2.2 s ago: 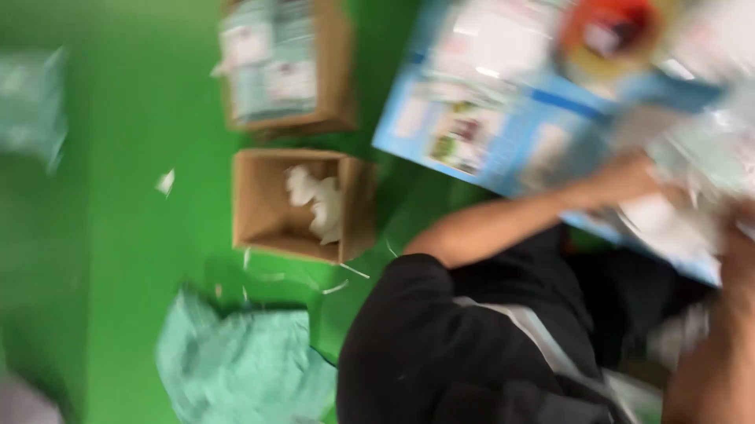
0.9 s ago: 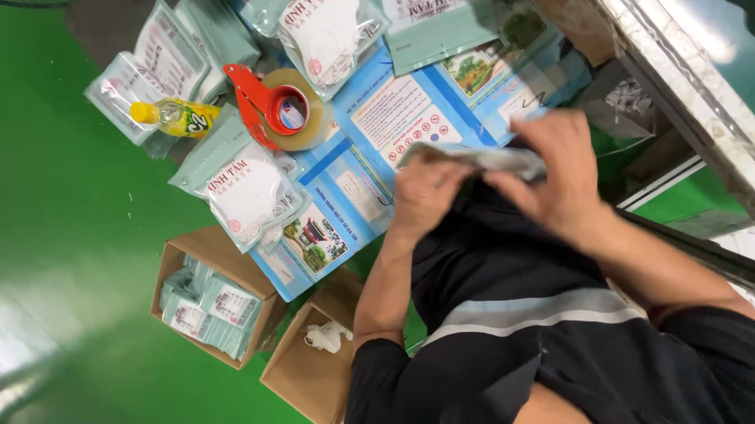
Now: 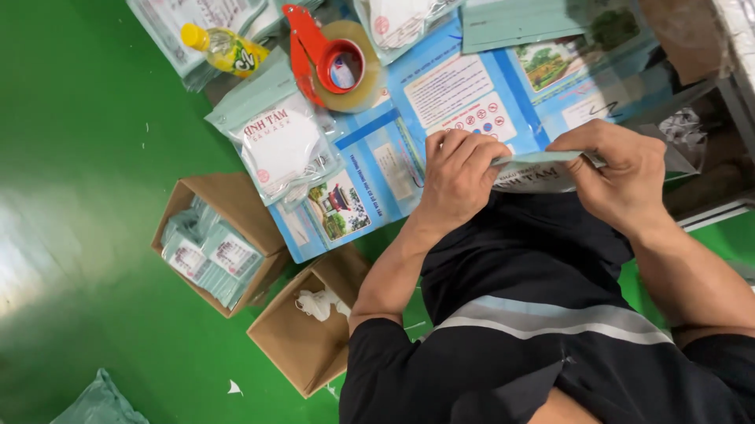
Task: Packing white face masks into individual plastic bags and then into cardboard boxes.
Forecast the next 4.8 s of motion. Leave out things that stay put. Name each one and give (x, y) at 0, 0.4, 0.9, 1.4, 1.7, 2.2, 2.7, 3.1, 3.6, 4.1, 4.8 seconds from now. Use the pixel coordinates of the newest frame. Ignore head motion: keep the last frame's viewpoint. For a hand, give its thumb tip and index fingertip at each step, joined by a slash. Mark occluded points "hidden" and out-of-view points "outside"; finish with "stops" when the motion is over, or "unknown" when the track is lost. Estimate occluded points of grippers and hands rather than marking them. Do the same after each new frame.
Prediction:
green and clear mask pouch: (537, 171) (519, 143) outside stops
stack of white face masks: hidden hidden hidden outside outside outside outside outside (513, 73) (484, 101) (497, 94)
green and clear mask pouch: (525, 18) (525, 18) (525, 18) (525, 18) (525, 18) (525, 18) (525, 18) (525, 18) (525, 18) (518, 27) (510, 38)
left hand: (498, 165)/(504, 154) (457, 127)/(451, 116) outside outside outside outside outside outside (524, 71)/(499, 4) (447, 113)/(427, 71) (471, 88)/(468, 87)
right hand: (555, 152)/(555, 146) (554, 85)/(560, 76) (708, 112)/outside outside outside outside outside outside (627, 70)/(662, 10) unknown

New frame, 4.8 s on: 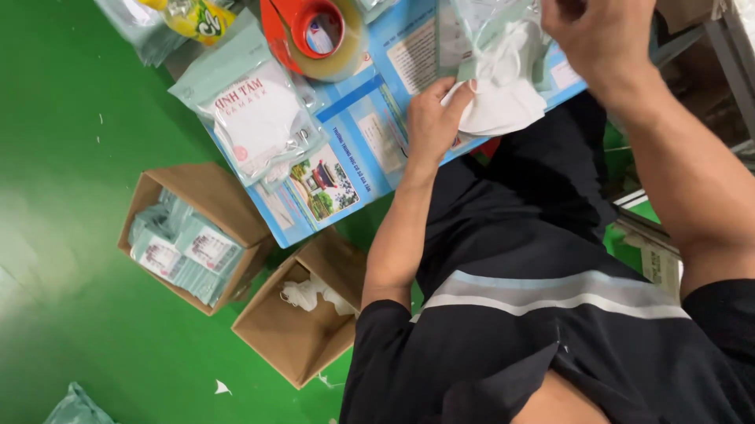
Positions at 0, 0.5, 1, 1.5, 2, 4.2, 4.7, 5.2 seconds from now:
stack of white face masks: (501, 88) (493, 103) (536, 69) (531, 115) hidden hidden hidden hidden
green and clear mask pouch: (501, 29) (503, 41) (524, 49) (518, 121) (528, 170) hidden hidden hidden
white printed cardboard box: hidden hidden hidden hidden hidden hidden (419, 128) (423, 206)
left hand: (475, 83)/(469, 82) (474, 92)/(462, 82) (486, 107)/(491, 102) (491, 127)/(489, 112) (508, 154)/(508, 138) (231, 40)/(224, 22) (392, 240)/(371, 194) (260, 203)/(252, 160)
right hand: (546, 23)/(552, 19) (518, 96)/(537, 66) (511, 94)/(515, 51) (515, 195)/(522, 167) (537, 141)/(546, 137) outside unknown

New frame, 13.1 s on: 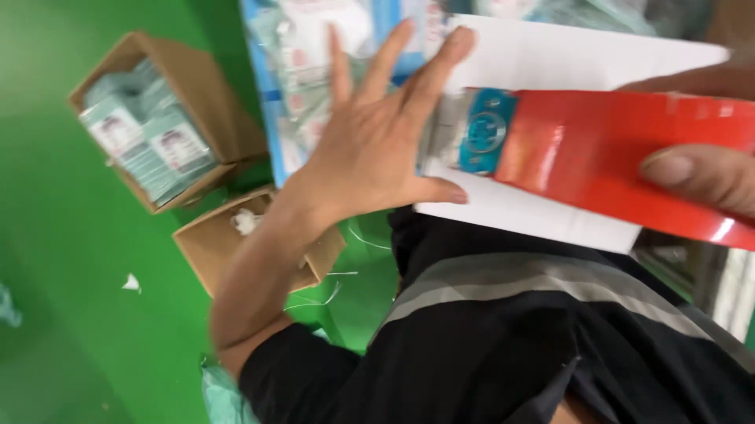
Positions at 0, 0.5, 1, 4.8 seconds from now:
red tape dispenser: hidden hidden (737, 109) outside
white printed cardboard box: (566, 130) (602, 107) (515, 51) hidden
small bunch of filled mask pouches: (313, 47) (313, 47) (313, 47) (344, 66)
left hand: (465, 207)/(463, 25) (477, 188)/outside (554, 180)/(569, 153) (344, 98)/(305, 67)

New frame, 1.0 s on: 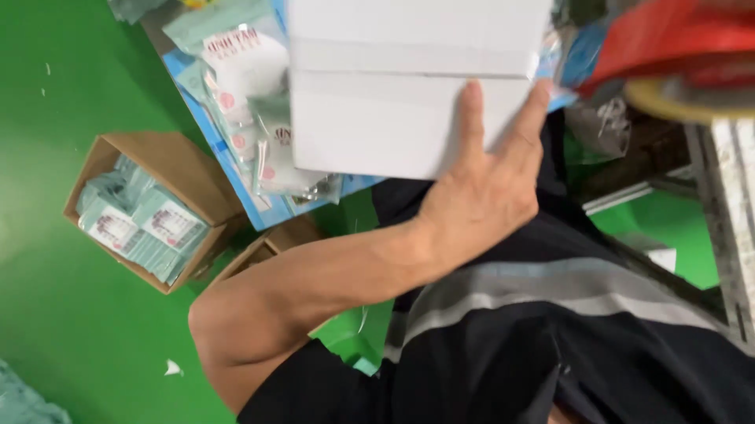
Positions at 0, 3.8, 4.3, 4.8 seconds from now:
red tape dispenser: (667, 59) outside stops
white printed cardboard box: (415, 77) hidden hidden (298, 113)
small bunch of filled mask pouches: (245, 82) (292, 119) (262, 93) (20, 225)
left hand: (489, 177)/(493, 150) (299, 147)/(257, 129) (259, 96)/(226, 85) (80, 207)/(36, 201)

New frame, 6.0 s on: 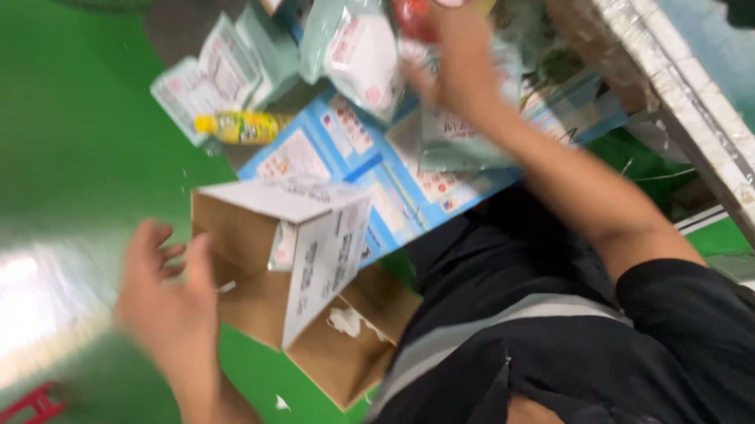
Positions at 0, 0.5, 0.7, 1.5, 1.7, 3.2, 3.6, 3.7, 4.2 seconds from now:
red tape dispenser: (425, 16) (469, 22) (485, 27) (520, 10) (507, 15) (383, 103) (390, 100) (395, 98) (409, 91)
large bunch of filled mask pouches: (360, 57) (371, 66) (380, 79) (455, 53) (393, 58) (169, 351) (158, 407) (163, 397) (247, 287)
left hand: (241, 245)/(216, 231) (372, 71)/(326, 96) (366, 70)/(343, 93) (424, 28)/(421, 19) (362, 54)/(361, 42) (246, 370)/(199, 406) outside outside (206, 287)/(205, 274)
right hand: (392, 95)/(401, 45) (455, 22)/(466, 12) (470, 25)/(480, 14) (493, 16)/outside (499, 17)/outside (385, 116)/(387, 88) unknown

